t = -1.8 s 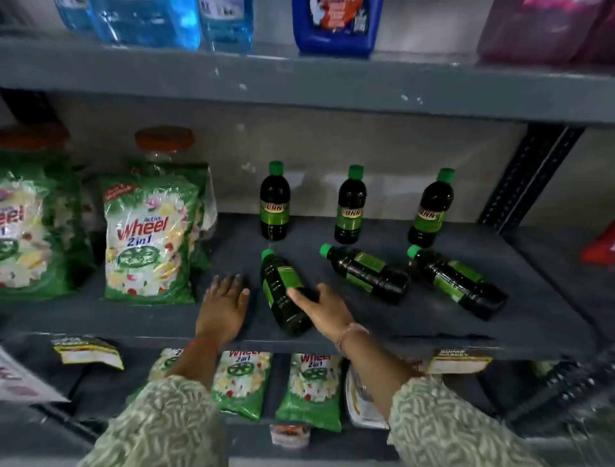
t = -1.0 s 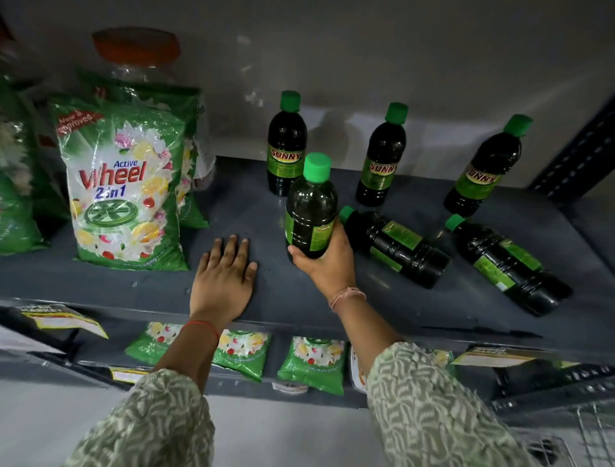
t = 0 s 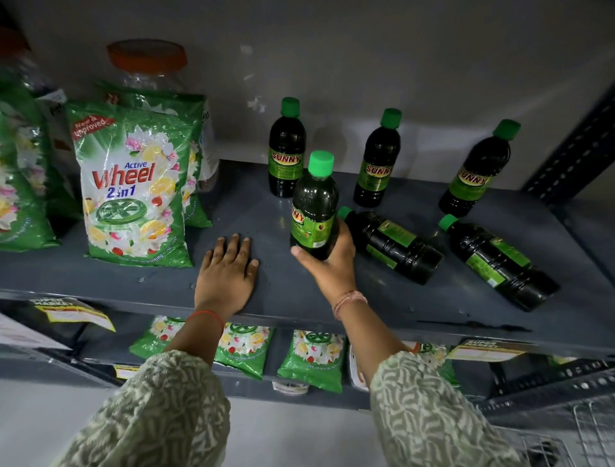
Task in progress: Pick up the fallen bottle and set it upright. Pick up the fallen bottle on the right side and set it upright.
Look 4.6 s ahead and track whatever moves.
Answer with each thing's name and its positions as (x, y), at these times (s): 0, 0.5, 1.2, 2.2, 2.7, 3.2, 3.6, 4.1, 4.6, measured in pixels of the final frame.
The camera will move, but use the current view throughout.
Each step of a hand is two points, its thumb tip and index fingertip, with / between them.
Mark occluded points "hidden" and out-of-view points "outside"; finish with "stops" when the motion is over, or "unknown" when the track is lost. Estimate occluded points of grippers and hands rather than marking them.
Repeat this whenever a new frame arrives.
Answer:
dark Sunny bottle with green cap: (314, 210) (316, 210) (316, 226) (314, 258) stops
dark Sunny bottle with green cap: (392, 246) (392, 246) (392, 246) (382, 243) (390, 212) stops
left hand: (254, 258)/(245, 233) (253, 258)/(245, 233) (255, 260)/(250, 234) (271, 270)/(267, 245) stops
right hand: (290, 250)/(324, 217) (314, 254)/(324, 226) (299, 275)/(321, 252) (370, 267)/(396, 232) (352, 235)/(409, 225) (350, 253)/(396, 232) (371, 255)/(393, 226) (370, 257)/(387, 238) (375, 259)/(387, 237)

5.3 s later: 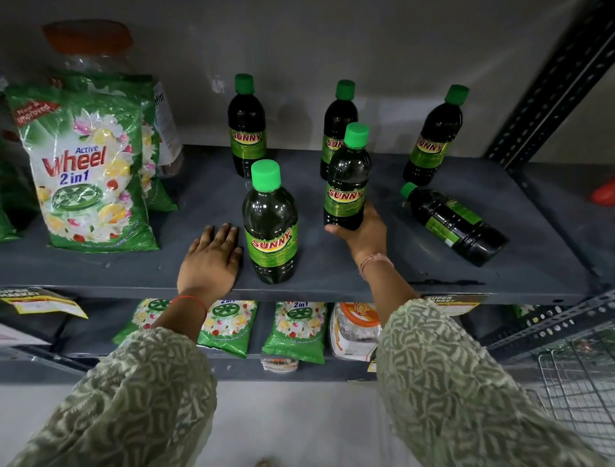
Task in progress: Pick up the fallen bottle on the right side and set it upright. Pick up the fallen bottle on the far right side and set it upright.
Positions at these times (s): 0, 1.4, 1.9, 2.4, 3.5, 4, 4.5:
dark Sunny bottle with green cap: (347, 181) (353, 231) stops
dark Sunny bottle with green cap: (455, 223) (454, 218) (438, 183) (429, 186) (414, 187) (414, 187) (430, 233)
left hand: (237, 247)/(234, 224) (245, 264)/(238, 238) stops
right hand: (326, 227)/(350, 207) (441, 235)/(459, 205) (408, 201)/(464, 188) (388, 215)/(448, 199) (399, 233)/(415, 209) (388, 232)/(416, 212) (396, 277)/(424, 261)

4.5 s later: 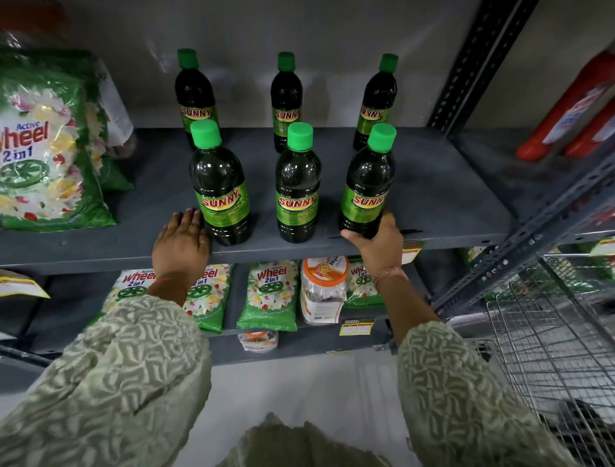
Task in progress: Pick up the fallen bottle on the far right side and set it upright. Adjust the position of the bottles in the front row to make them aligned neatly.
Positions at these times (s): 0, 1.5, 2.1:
dark Sunny bottle with green cap: (219, 188) (219, 188) (189, 188)
dark Sunny bottle with green cap: (368, 186) (414, 187) (414, 187)
left hand: (203, 231)/(197, 210) (258, 237)/(191, 218) (221, 231)/(189, 213)
right hand: (344, 230)/(369, 214) (306, 244)/(343, 207) (288, 236)/(316, 208)

